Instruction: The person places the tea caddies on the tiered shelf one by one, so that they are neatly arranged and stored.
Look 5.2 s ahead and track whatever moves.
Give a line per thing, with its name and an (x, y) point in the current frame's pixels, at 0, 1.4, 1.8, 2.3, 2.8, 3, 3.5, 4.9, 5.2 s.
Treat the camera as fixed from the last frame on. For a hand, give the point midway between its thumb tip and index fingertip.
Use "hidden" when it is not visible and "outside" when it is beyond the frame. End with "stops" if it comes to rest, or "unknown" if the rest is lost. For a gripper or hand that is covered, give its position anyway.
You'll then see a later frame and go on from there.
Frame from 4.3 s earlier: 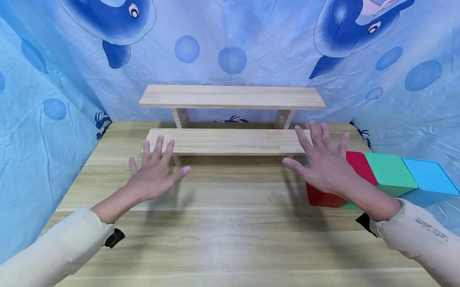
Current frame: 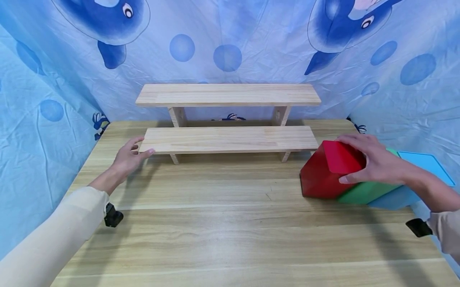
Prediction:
red tea caddy: (331, 170) (296, 155) (286, 145) (269, 132) (252, 124) (242, 123) (225, 116) (183, 116) (177, 114)
right hand: (337, 160) (303, 143) (291, 132) (272, 115) (250, 106) (239, 105) (216, 99) (170, 100) (165, 99)

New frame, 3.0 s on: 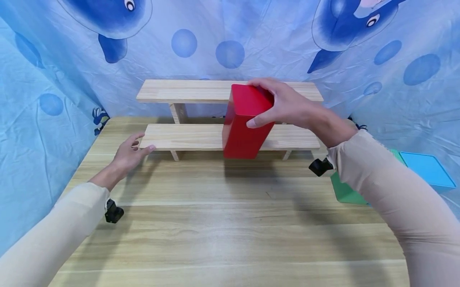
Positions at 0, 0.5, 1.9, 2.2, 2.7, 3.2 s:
red tea caddy: (247, 121) (229, 114) (186, 114) (180, 111) (174, 113) (175, 114)
right hand: (243, 103) (220, 97) (173, 97) (167, 95) (160, 97) (161, 99)

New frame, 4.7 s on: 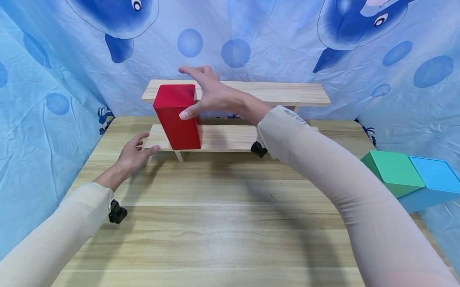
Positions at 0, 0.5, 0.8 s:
right hand: (172, 91) (200, 105) (211, 113)

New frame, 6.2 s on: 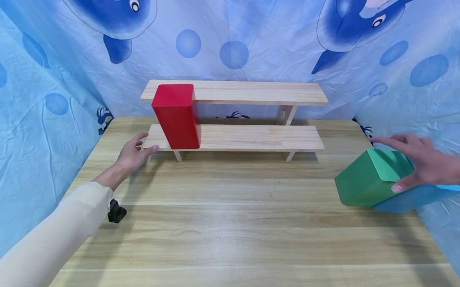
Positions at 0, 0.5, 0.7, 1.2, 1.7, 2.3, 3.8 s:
green tea caddy: (375, 178) (374, 177) (374, 176) (367, 176) (362, 173) (354, 169) (323, 135)
right hand: (380, 162) (379, 167) (378, 166) (375, 166) (372, 164) (365, 160) (335, 124)

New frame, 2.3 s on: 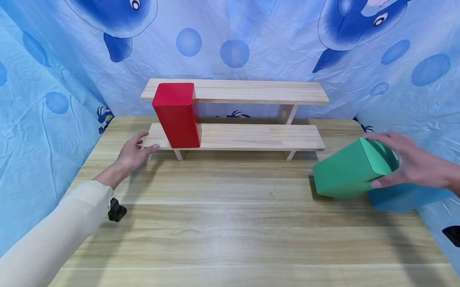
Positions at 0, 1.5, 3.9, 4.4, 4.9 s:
green tea caddy: (356, 168) (325, 135) (260, 113) (248, 114) (242, 114)
right hand: (367, 159) (337, 123) (258, 97) (244, 97) (230, 98)

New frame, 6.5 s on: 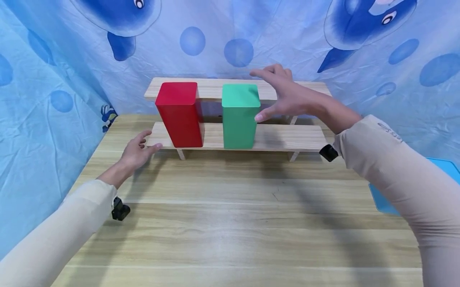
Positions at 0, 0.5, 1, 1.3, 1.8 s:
right hand: (248, 94) (263, 98) (283, 108) (292, 116) (305, 128)

